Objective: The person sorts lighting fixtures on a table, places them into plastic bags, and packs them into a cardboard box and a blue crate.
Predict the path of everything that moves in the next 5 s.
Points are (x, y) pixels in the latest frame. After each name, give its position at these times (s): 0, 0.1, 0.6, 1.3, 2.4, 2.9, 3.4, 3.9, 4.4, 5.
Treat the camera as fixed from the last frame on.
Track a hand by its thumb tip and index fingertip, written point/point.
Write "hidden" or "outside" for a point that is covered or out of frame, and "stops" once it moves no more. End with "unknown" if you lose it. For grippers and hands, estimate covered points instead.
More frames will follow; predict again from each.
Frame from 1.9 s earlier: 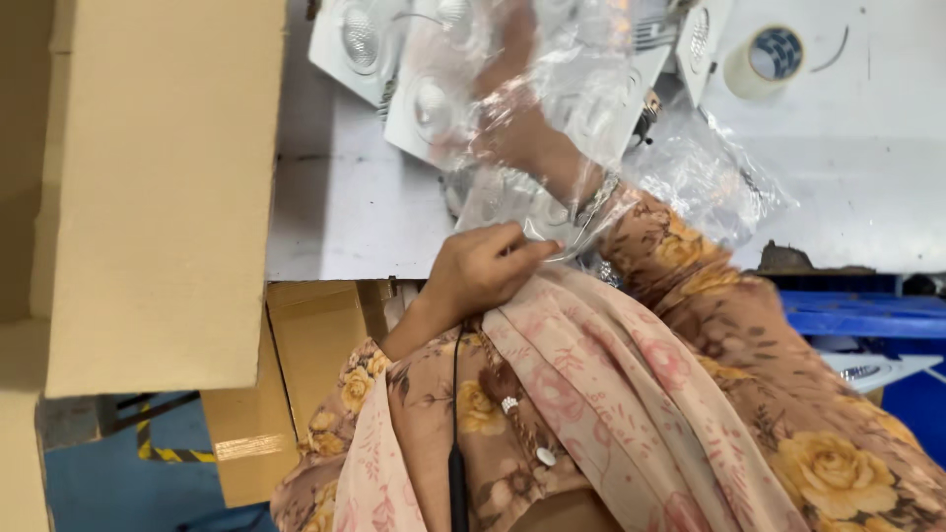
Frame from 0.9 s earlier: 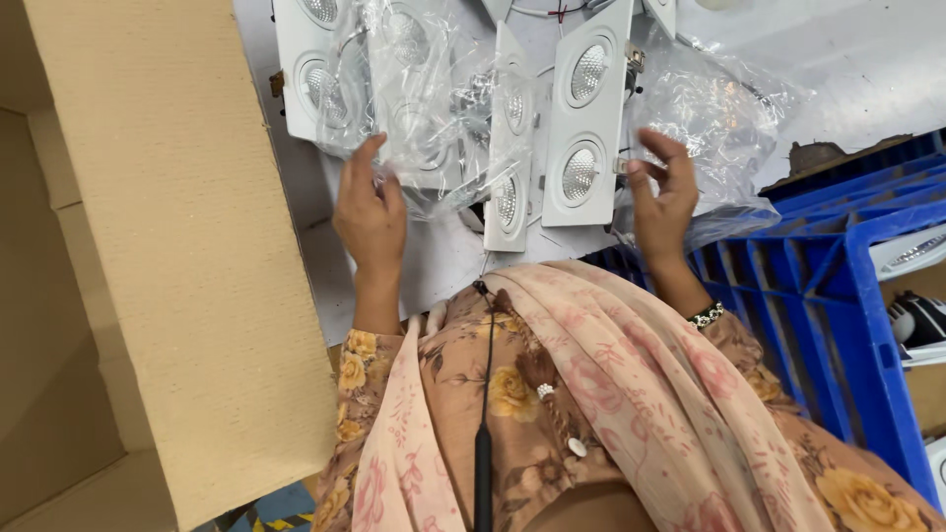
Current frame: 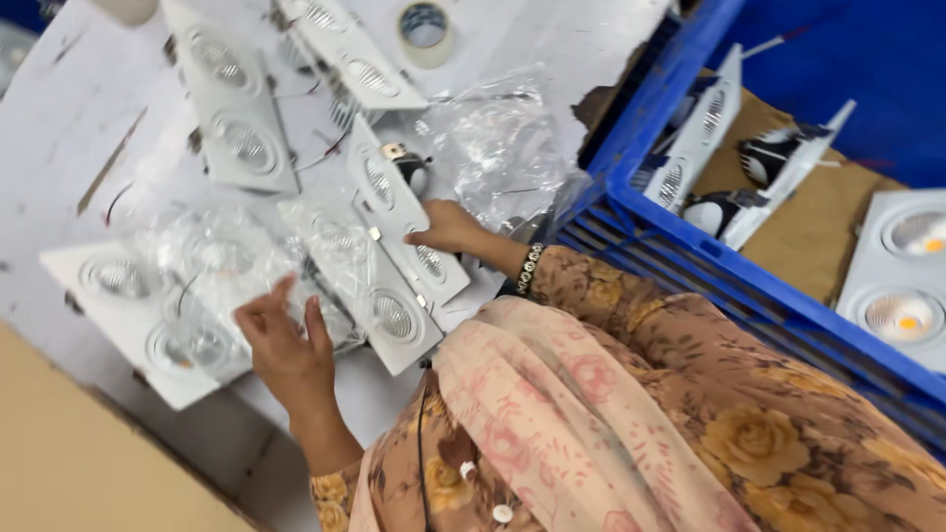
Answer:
white twin-lamp light fixture: (402, 219) (403, 216) (425, 225) (376, 317) (365, 320) (344, 300) (362, 262) (396, 250) (401, 235) (406, 261)
clear plastic bag: (244, 266) (242, 265) (233, 275) (206, 182) (288, 167) (337, 138) (379, 174) (415, 161) (450, 154) (469, 180)
left hand: (317, 296)/(284, 278) (320, 292)/(295, 274) (306, 277)/(271, 272) (274, 216)/(273, 210) (379, 198)/(374, 200) (282, 249)/(268, 243) (374, 332)/(362, 315) (481, 249)/(472, 200) (503, 237)/(501, 227) (393, 278)/(393, 267)
right hand: (407, 237)/(410, 217) (400, 231)/(406, 216) (440, 236)/(437, 220) (415, 338)/(404, 326) (433, 272)/(431, 257) (450, 228)/(436, 224) (471, 188)/(470, 202) (472, 207)/(466, 204) (479, 223)/(474, 200) (490, 206)/(488, 187)

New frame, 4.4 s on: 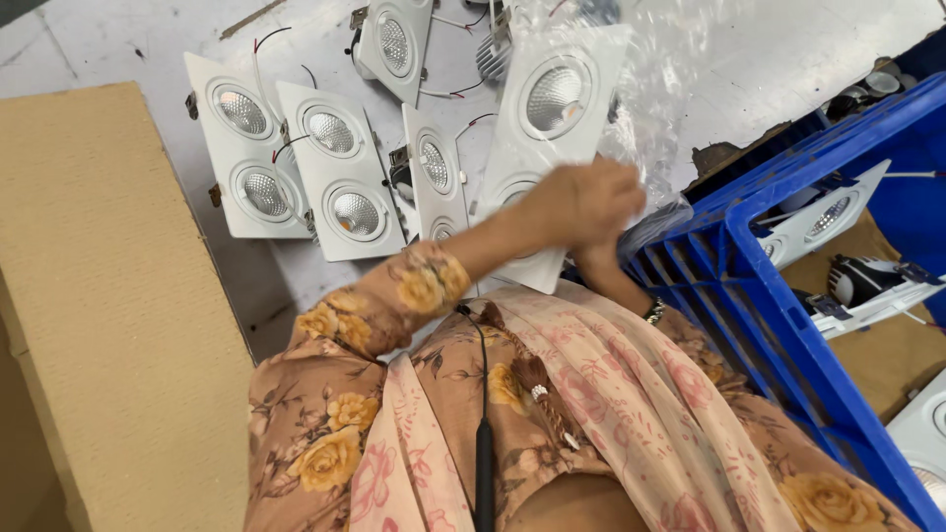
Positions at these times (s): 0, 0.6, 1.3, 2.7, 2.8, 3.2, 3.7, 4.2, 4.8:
white twin-lamp light fixture: (544, 155) (568, 163) (540, 203) (527, 152) (525, 154) (558, 158) (544, 166) (533, 162) (534, 174)
clear plastic bag: (599, 118) (603, 149) (568, 185) (532, 195) (535, 197) (564, 197) (556, 207) (569, 182) (553, 185)
left hand: (619, 203)/(623, 194) (494, 202)/(499, 194) (502, 277)/(501, 245) (501, 119)/(481, 125) (498, 122)/(474, 140) (534, 134)/(518, 138) (519, 146)/(509, 143) (507, 144)/(494, 141) (493, 177)/(473, 133)
right hand: (580, 197)/(585, 175) (605, 182)/(610, 165) (592, 175)/(585, 165) (558, 209)/(573, 206) (563, 206)/(582, 197) (515, 242)/(514, 232) (571, 191)/(562, 170) (621, 128)/(620, 115) (575, 106)/(579, 107)

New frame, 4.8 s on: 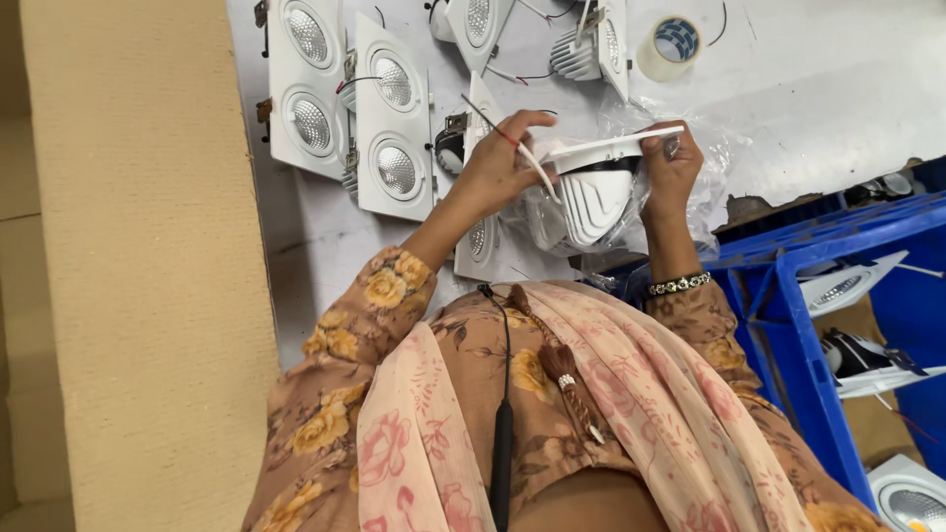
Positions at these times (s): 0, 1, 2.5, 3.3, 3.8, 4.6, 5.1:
white twin-lamp light fixture: (591, 185) (571, 168) (587, 148) outside (55, 175) (124, 93) (157, 93)
clear plastic bag: (606, 199) (567, 190) (587, 134) outside (66, 184) (123, 95) (156, 97)
left hand: (557, 178)/(547, 130) (533, 223)/(498, 140) (610, 230)/(631, 231) (246, 390)/(138, 422) (263, 378)/(223, 403) (238, 383)/(224, 384) (216, 292)/(184, 305)
right hand: (646, 132)/(646, 133) (642, 115)/(631, 99) (629, 186)/(617, 169) outside outside (106, 113)/(88, 79) unknown

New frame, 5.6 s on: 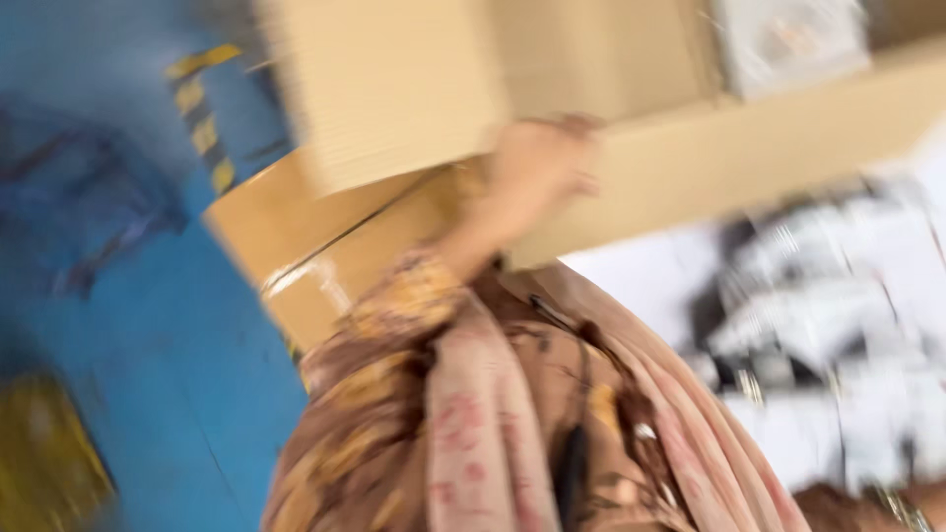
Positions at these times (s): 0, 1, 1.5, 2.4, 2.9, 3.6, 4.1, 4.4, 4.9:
clear plastic bag: hidden outside outside (666, 494) outside outside outside outside outside
left hand: (598, 161)/(598, 122) (688, 390)/(727, 370) (702, 490)/(727, 488) (682, 486)/(700, 474) outside outside outside outside outside
right hand: (922, 322)/(945, 325) (771, 497)/(800, 507) (661, 510)/(672, 515) (629, 505)/(631, 503) outside outside outside outside outside

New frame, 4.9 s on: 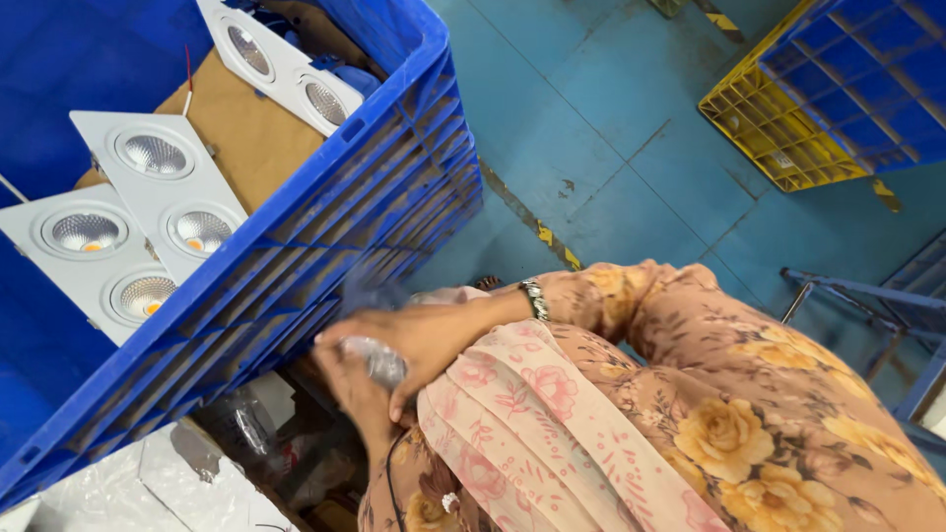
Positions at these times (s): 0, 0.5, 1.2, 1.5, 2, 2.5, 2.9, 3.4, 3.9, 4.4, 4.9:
clear plastic bag: (377, 347) (374, 343) (375, 342) (386, 305) (367, 319) (394, 342) (374, 360) (333, 405) (239, 519) (133, 488) outside
left hand: (346, 347)/(336, 329) (333, 369)/(341, 365) (353, 384)/(307, 352) (408, 350)/(364, 324) (313, 381)/(299, 377) (414, 340)/(364, 310) (338, 362)/(357, 355) (293, 401)/(303, 375) outside outside outside
right hand: (396, 411)/(324, 334) (369, 307)/(354, 291) (393, 258)/(405, 280) (413, 219)/(405, 246) (407, 215)/(419, 227) (379, 328)/(379, 324) (389, 315)/(400, 292) (377, 330)/(367, 344) (309, 347)/(320, 334) (210, 413)/(179, 400) outside

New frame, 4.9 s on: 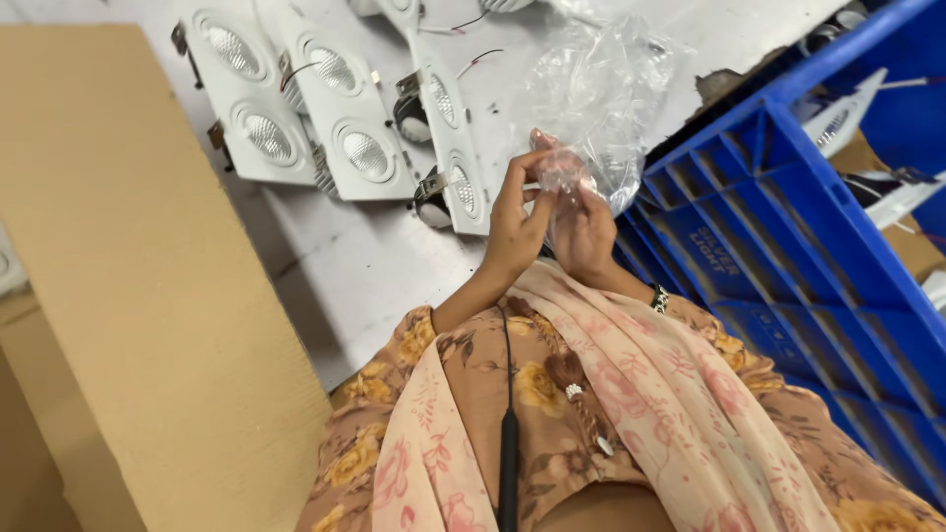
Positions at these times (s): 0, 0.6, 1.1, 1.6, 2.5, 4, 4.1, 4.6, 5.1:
white twin-lamp light fixture: (451, 145) (451, 145) (451, 145) (451, 145) (467, 132) (447, 130) (459, 127) (602, 81) (614, 137)
clear plastic bag: (584, 133) (527, 69) (515, 16) (543, 15) (494, 72) (305, 34) (316, 38) outside outside
left hand: (560, 183)/(550, 146) (481, 117)/(482, 110) (537, 135)/(527, 125) (562, 152)/(587, 141) (465, 167)/(466, 154) (359, 181)/(353, 159) (353, 172)/(348, 156) (432, 23)/outside outside
right hand: (586, 182)/(548, 145) (519, 114)/(496, 83) outside (485, 16)/outside (500, 199)/(468, 174) (457, 137)/(450, 128) (468, 135)/(462, 126) (637, 131)/(636, 117) (652, 185)/(652, 179)

